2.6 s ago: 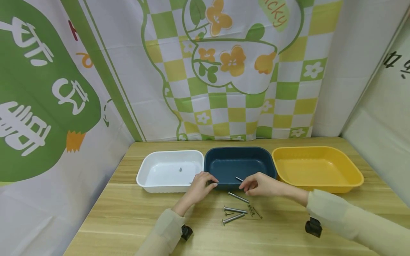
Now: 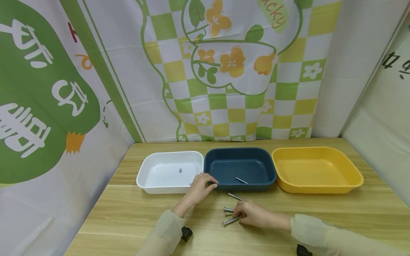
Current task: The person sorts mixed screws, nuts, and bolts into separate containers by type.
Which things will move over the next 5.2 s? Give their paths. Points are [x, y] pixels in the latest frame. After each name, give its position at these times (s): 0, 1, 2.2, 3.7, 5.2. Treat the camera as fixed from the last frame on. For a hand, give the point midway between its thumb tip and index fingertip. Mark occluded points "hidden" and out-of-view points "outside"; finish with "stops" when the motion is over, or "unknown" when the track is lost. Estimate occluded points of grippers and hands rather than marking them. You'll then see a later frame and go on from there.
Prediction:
long silver bolt: [233, 220] [234, 222] [236, 208] [243, 185] [246, 169]
right hand: [239, 218] [239, 218] [243, 206] [250, 184] [253, 169]

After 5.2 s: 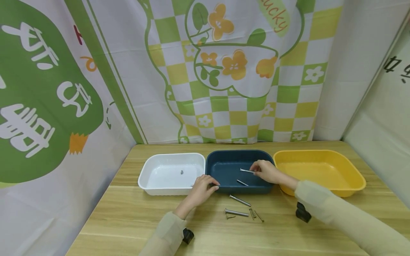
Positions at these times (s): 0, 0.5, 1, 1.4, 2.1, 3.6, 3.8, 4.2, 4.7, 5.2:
right hand: [255, 172] [254, 170] [253, 172] [253, 174] [250, 180] [239, 200] [238, 202] [237, 206] [237, 209] [237, 210]

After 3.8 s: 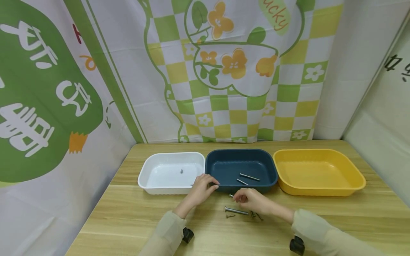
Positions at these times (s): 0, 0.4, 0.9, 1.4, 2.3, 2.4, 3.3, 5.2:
right hand: [238, 201] [237, 205] [237, 208] [236, 210] [235, 210] [235, 209] [235, 205] unknown

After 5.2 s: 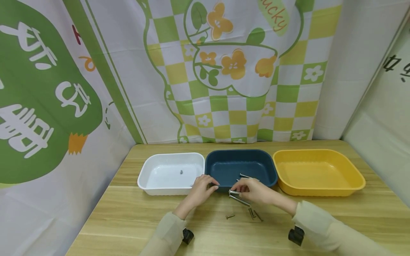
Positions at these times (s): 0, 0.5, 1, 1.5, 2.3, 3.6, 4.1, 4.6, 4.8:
long silver bolt: hidden hidden [242, 181] [244, 176] [244, 172] [244, 178] stops

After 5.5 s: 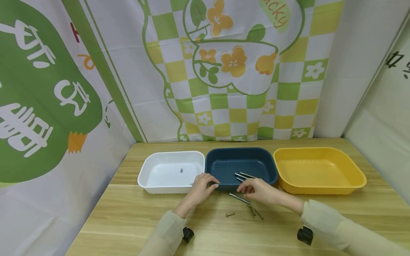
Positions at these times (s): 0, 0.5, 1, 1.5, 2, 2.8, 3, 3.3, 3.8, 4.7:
right hand: [244, 192] [244, 196] [242, 199] [242, 199] [241, 199] [240, 200] [239, 201] [239, 201] [239, 200] [244, 198]

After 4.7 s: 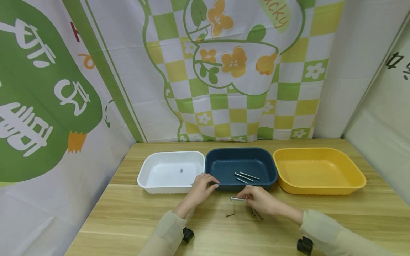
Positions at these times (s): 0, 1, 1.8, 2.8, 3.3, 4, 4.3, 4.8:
long silver bolt: [240, 199] [243, 189] [245, 177] [250, 169] [249, 167] [248, 168] [253, 167] [253, 167]
right hand: [244, 198] [247, 187] [250, 176] [254, 168] [252, 167] stops

